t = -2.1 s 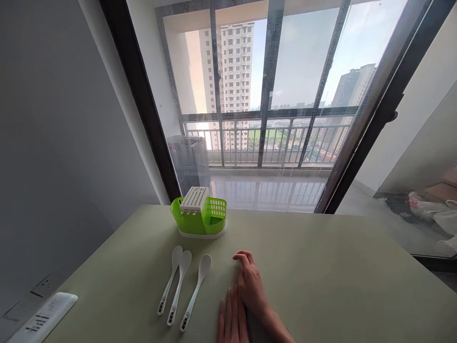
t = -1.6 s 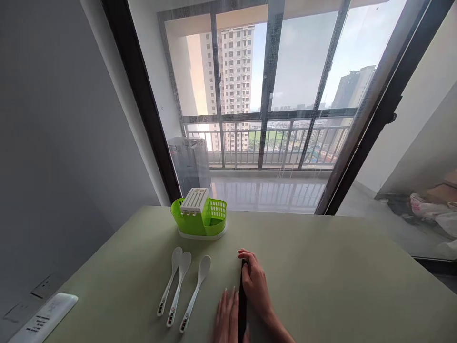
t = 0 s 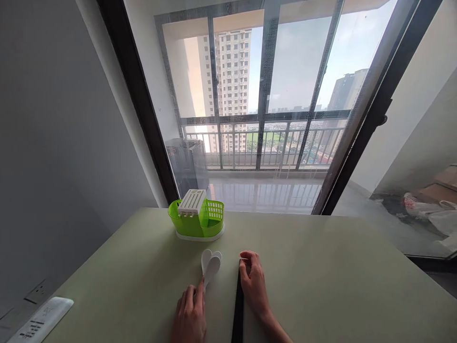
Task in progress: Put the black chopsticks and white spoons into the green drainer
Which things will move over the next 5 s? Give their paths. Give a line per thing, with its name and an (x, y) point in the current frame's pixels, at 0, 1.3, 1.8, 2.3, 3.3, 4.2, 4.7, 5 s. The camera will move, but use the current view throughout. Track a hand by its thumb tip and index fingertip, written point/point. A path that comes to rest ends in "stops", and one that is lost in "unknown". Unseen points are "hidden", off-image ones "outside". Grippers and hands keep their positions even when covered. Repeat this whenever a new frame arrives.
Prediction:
green drainer: (196, 218) (196, 218) (196, 218) (196, 218) (237, 225) (268, 234) stops
bunch of white spoons: (208, 272) (282, 306) (283, 312) (283, 312) (286, 303) stops
left hand: (196, 299)/(205, 281) outside/(276, 302) unknown
right hand: (243, 261)/(240, 258) (270, 261)/(267, 262) (263, 267)/(257, 266) (268, 269)/(259, 267) (277, 258)/(271, 259) (303, 253)/(297, 254) (302, 253)/(299, 251) (305, 253)/(302, 253)

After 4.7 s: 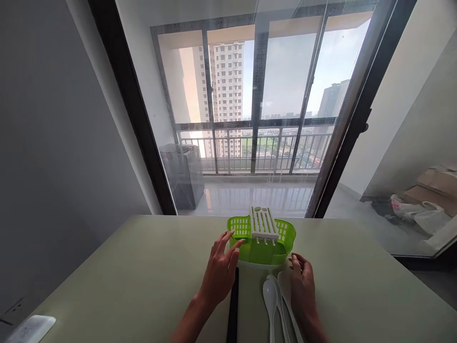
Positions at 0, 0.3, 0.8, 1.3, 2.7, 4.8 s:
pair of black chopsticks: (233, 307) (233, 307) (233, 307) (233, 307) (233, 307) (227, 315)
left hand: (236, 252)/(244, 240) (223, 252)/(232, 241) (216, 261)/(220, 271) (220, 264)/(224, 274) (226, 272)/(224, 289) (232, 301)/(230, 297)
right hand: (295, 256)/(293, 254) (298, 257)/(295, 256) (298, 258)/(300, 257) (289, 261)/(283, 256) outside outside

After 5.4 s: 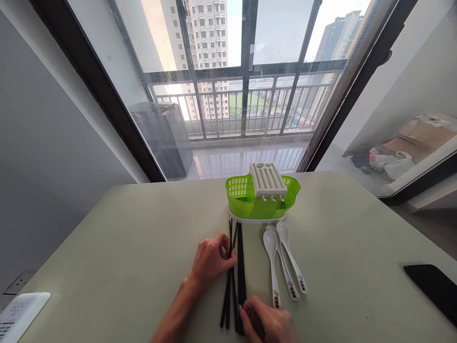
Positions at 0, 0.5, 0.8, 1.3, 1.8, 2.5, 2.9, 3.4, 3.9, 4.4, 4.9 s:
pair of black chopsticks: (228, 272) (226, 269) (225, 267) (230, 257) (225, 245) (220, 234) (232, 201) (236, 213) (228, 216) (227, 217) (228, 189)
left hand: (230, 253)/(228, 251) (230, 247)/(221, 247) (232, 242)/(220, 246) (226, 237)/(227, 227) (215, 232)/(221, 231) (210, 229)/(216, 222) (229, 244)/(236, 249) (232, 245)/(237, 245) (227, 237)/(232, 234) (227, 238)/(229, 235) (220, 232)/(221, 219)
right hand: (243, 311)/(245, 321) (242, 304)/(245, 314) (233, 274)/(237, 267) (232, 265)/(234, 278) (228, 255)/(232, 256) (221, 251)/(225, 257) (221, 230)/(226, 234) (228, 212)/(238, 223) (220, 218)/(223, 221) (218, 219)/(227, 227) (236, 157)/(241, 166)

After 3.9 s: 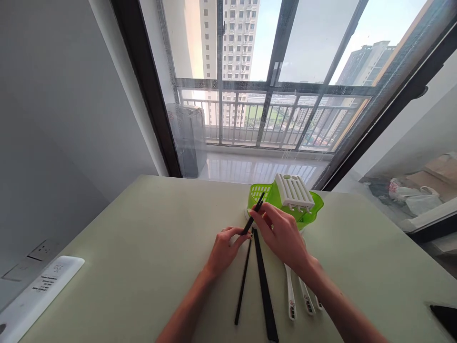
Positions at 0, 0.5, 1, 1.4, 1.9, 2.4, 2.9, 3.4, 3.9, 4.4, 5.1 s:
pair of black chopsticks: (253, 215) (251, 217) (270, 188) (274, 176) (270, 184) (272, 183) stops
pair of black chopsticks: (264, 285) (264, 285) (264, 285) (264, 285) (264, 285) (264, 285) (264, 285) (264, 285) (264, 293) (261, 311) (259, 301)
left hand: (250, 235)/(253, 234) (247, 237)/(249, 235) (243, 230)/(243, 218) (206, 211)/(221, 215) (184, 213)/(196, 221) (186, 213)/(196, 220) (191, 213)/(196, 219) (193, 213)/(197, 220) stops
right hand: (254, 214)/(254, 218) (250, 215)/(255, 225) (285, 160)/(284, 169) (284, 145)/(284, 154) (274, 159)/(276, 166) (271, 167)/(281, 161) (259, 282)/(271, 283) (244, 282)/(246, 271) (255, 290)/(258, 287) (258, 285)/(260, 289) (256, 281)/(257, 282)

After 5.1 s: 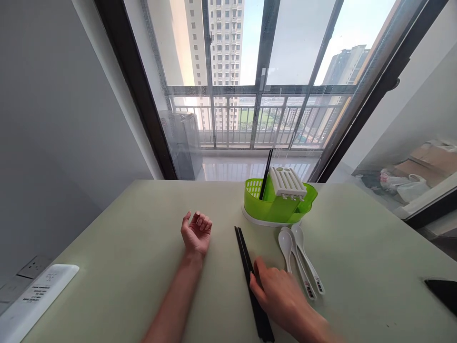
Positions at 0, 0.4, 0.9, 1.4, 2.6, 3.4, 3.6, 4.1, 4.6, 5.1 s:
pair of black chopsticks: (251, 274) (252, 271) (253, 271) (255, 271) (255, 275) (259, 282) (262, 279) (269, 248) (269, 236) (276, 220)
left hand: (192, 211)/(196, 217) (193, 212)/(195, 218) (195, 211)/(196, 218) (197, 211)/(198, 217) (197, 211)/(198, 218) (203, 211)/(203, 219) (220, 213)/(218, 224) (263, 246)/(270, 272) (279, 275)/(282, 282) (267, 248)/(270, 245)
right hand: (255, 273)/(256, 274) (255, 269)/(256, 272) (255, 266)/(256, 271) (256, 271)/(256, 271) (257, 272)/(255, 273) (257, 266)/(259, 274) (259, 260)/(264, 274) (265, 235)/(272, 246) (270, 239)/(279, 247) (279, 208)/(284, 218)

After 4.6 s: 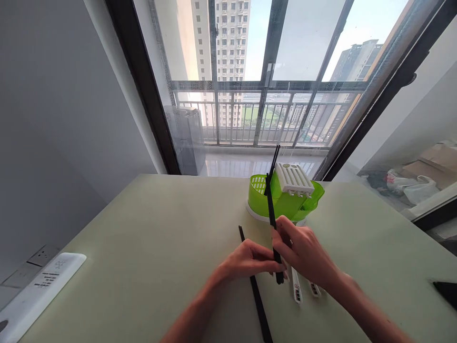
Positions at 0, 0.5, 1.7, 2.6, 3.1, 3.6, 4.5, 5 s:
pair of black chopsticks: (274, 232) (282, 216) (305, 149) (265, 171) stops
pair of black chopsticks: (255, 285) (255, 285) (255, 285) (255, 285) (255, 285) (257, 266) (252, 206) (289, 141)
left hand: (284, 270)/(286, 276) (271, 244)/(275, 241) (252, 222)/(248, 211) (232, 212)/(233, 215) (220, 210)/(226, 215) (226, 211)/(231, 218) (251, 223)/(258, 228) (235, 214)/(247, 218)
right hand: (275, 234)/(284, 242) (287, 203)/(291, 213) (333, 115)/(323, 133) (268, 154)/(269, 151) unknown

